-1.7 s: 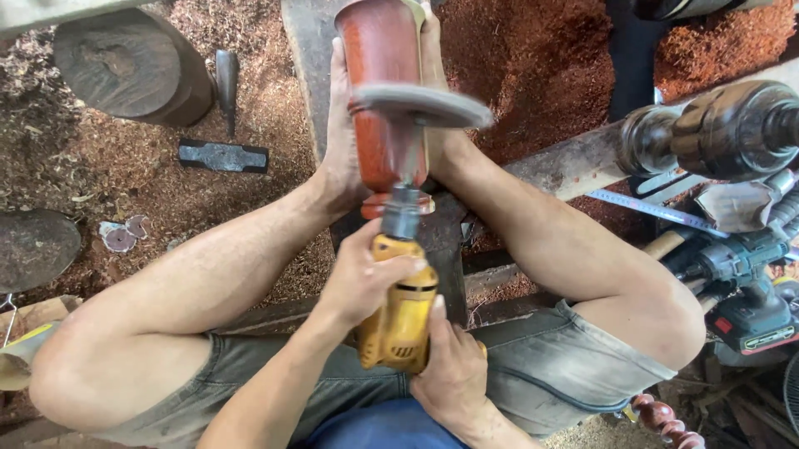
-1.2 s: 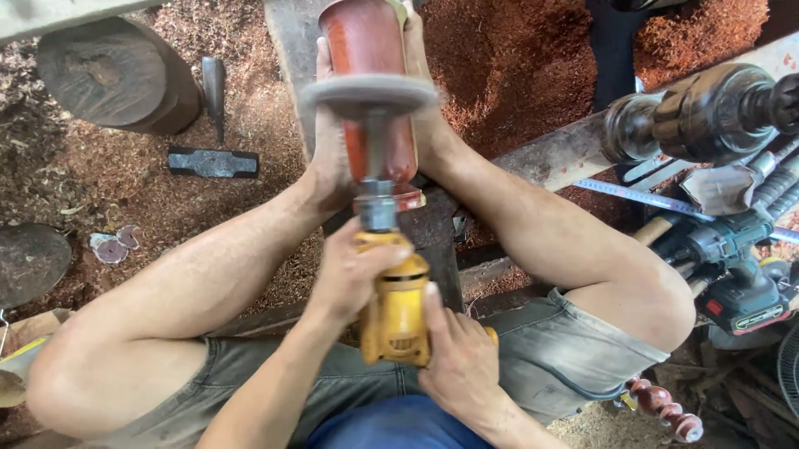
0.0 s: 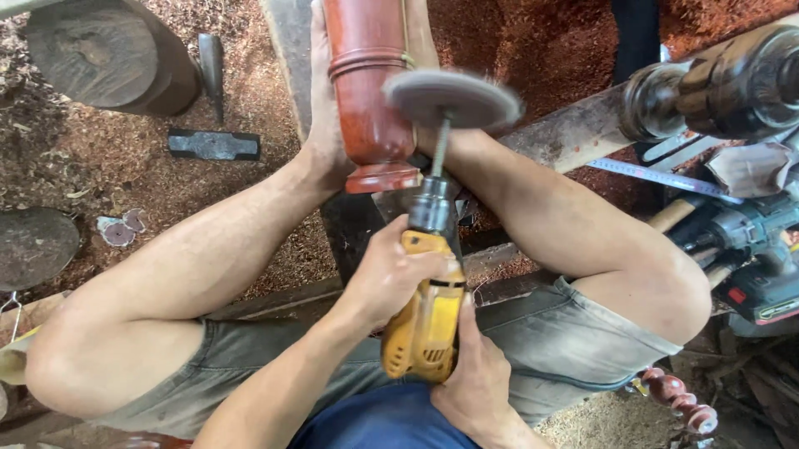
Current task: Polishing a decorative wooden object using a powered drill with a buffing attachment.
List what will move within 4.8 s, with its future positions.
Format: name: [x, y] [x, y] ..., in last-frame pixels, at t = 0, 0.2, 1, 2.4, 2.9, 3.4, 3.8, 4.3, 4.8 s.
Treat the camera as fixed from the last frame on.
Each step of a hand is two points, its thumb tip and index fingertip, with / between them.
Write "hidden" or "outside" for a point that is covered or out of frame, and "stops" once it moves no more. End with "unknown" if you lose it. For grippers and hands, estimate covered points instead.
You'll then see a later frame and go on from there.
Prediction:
yellow power drill with buffing wheel: [427, 264] [369, 273] [402, 281] [385, 295] [384, 301] [377, 306] [431, 296] [379, 305] [425, 295]
left hand: [447, 261]/[436, 238] [386, 268]/[383, 245] [419, 277]/[414, 254] [395, 288]/[393, 263] [400, 298]/[397, 274] [386, 295]/[386, 274] [449, 290]/[443, 273] [390, 300]/[389, 273] [437, 290]/[429, 268]
right hand: [441, 370]/[471, 300] [418, 366]/[420, 294] [433, 377]/[449, 308] [435, 385]/[435, 313] [429, 390]/[434, 323] [427, 397]/[428, 322] [449, 395]/[474, 324] [427, 388]/[425, 323] [444, 398]/[466, 321]

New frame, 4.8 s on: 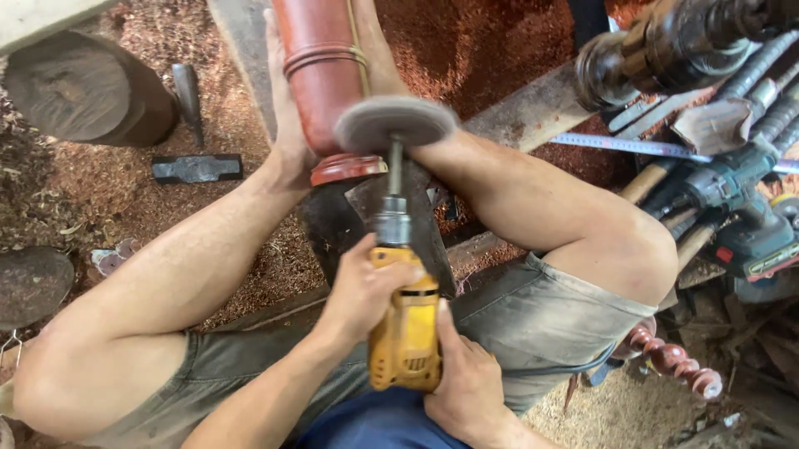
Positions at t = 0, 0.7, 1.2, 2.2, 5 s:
yellow power drill with buffing wheel: [402, 279] [380, 317] [374, 316] [346, 326] [399, 327]
left hand: [409, 271]/[401, 252] [392, 311]/[386, 291] [380, 304]/[373, 285] [350, 317]/[349, 299] [401, 306]/[393, 277]
right hand: [435, 381]/[446, 301] [442, 420]/[436, 331] [439, 414]/[429, 328] [429, 402]/[397, 332] [476, 403]/[464, 359]

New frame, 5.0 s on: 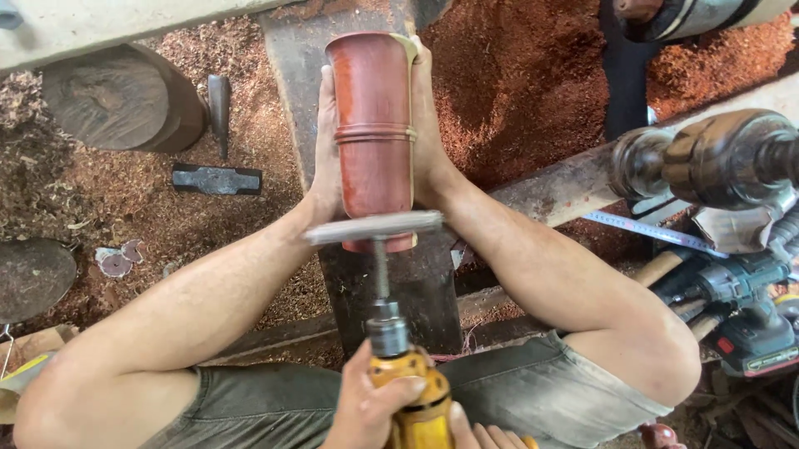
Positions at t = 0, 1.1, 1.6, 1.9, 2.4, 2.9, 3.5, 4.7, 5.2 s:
yellow power drill with buffing wheel: [407, 387] [272, 363] [304, 361] [372, 367] [408, 366] [375, 386] [429, 378] [263, 394] [279, 357]
left hand: [422, 384]/[415, 348] [266, 368]/[271, 323] [305, 361]/[314, 324] [360, 366]/[368, 334] [405, 368]/[410, 347] [378, 387]/[385, 363] [427, 384]/[425, 357] [266, 386]/[258, 348] [279, 345]/[280, 316]
right hand: outside/[462, 420] [353, 171]/[374, 129] [389, 329]/[433, 261] [435, 428]/[426, 382] outside/[457, 383] outside/[434, 390] outside/[475, 388] [408, 224]/[379, 205] [412, 221]/[386, 210]

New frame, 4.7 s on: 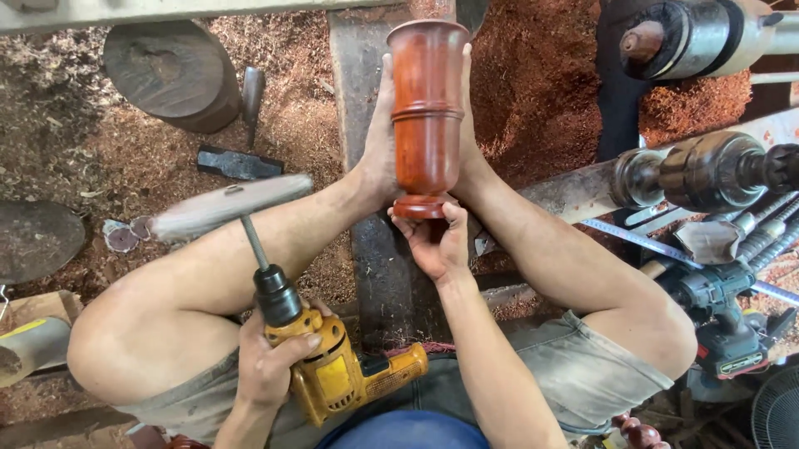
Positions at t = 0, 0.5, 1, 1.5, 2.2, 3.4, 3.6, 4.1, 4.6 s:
yellow power drill with buffing wheel: [310, 347] [331, 309] [388, 178] [433, 168] [405, 171] [453, 178] [435, 186] [419, 196] [420, 204]
left hand: [314, 339]/[306, 303] [333, 297]/[332, 273] [392, 166]/[396, 164] [456, 152]/[449, 142] [423, 154]/[420, 148] [472, 169]/[463, 155] [455, 176]/[449, 163] [435, 178]/[433, 164] [442, 190]/[430, 151]
right hand: [448, 203]/[417, 189] [453, 200]/[424, 193] [427, 277]/[434, 201] [418, 257]/[463, 198] [405, 263]/[447, 200] [430, 268]/[483, 211] [428, 276]/[473, 215] [444, 285]/[464, 213] [439, 291]/[465, 222]

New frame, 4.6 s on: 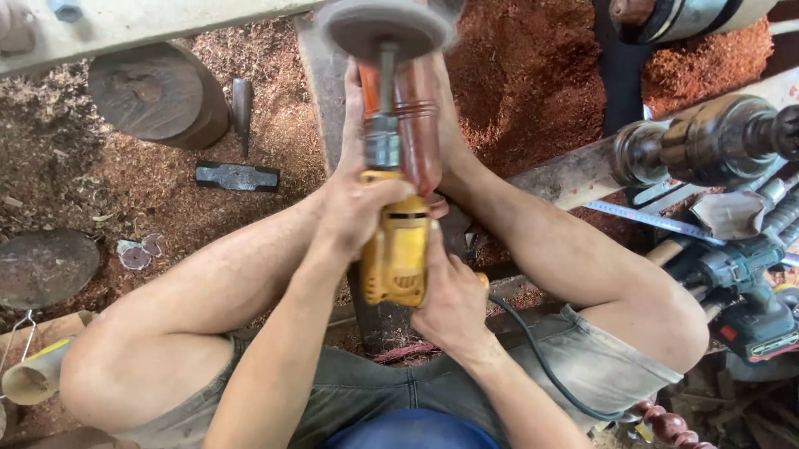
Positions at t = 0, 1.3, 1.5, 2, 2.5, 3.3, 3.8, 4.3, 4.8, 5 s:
yellow power drill with buffing wheel: [392, 205] [376, 217] [432, 213] [367, 228] [443, 217] [385, 216] [364, 228] [380, 237] [383, 232] [429, 231]
left hand: [408, 189]/[395, 149] [385, 198]/[380, 170] [451, 195]/[439, 182] [373, 210]/[375, 204] [461, 206]/[448, 195] [392, 202]/[398, 190] [368, 212]/[375, 198] [384, 221]/[390, 215] [390, 217]/[396, 210] [445, 215]/[433, 203]
right hand: [424, 290]/[441, 219] [425, 306]/[425, 228] [440, 303]/[469, 234] [415, 316]/[418, 237] [435, 313]/[480, 242] [417, 319]/[432, 232] [414, 318]/[415, 233] [424, 332]/[431, 244] [435, 332]/[434, 244] [454, 332]/[476, 249]

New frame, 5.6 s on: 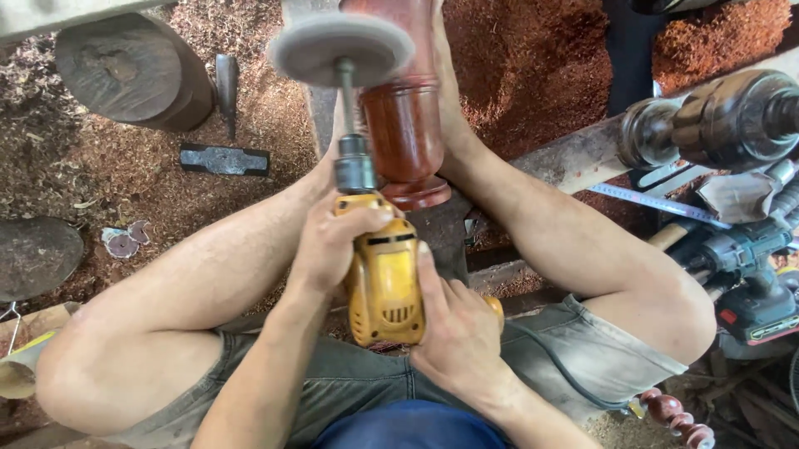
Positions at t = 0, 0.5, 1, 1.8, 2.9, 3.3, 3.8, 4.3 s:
yellow power drill with buffing wheel: [375, 229] [452, 231] [409, 244] [368, 242] [418, 255] [382, 249] [449, 242] [373, 253]
left hand: [384, 214]/[387, 203] [473, 216]/[458, 204] [428, 231]/[429, 203] [373, 230]/[379, 219] [432, 247]/[430, 214] [387, 242]/[387, 221] [471, 234]/[455, 218] [383, 244]/[383, 227]
right hand: [425, 329]/[431, 242] [456, 329]/[495, 256] [444, 332]/[463, 260] [431, 327]/[419, 248] [437, 325]/[465, 270] [441, 329]/[433, 255] [441, 328]/[487, 271] [427, 337]/[428, 264]

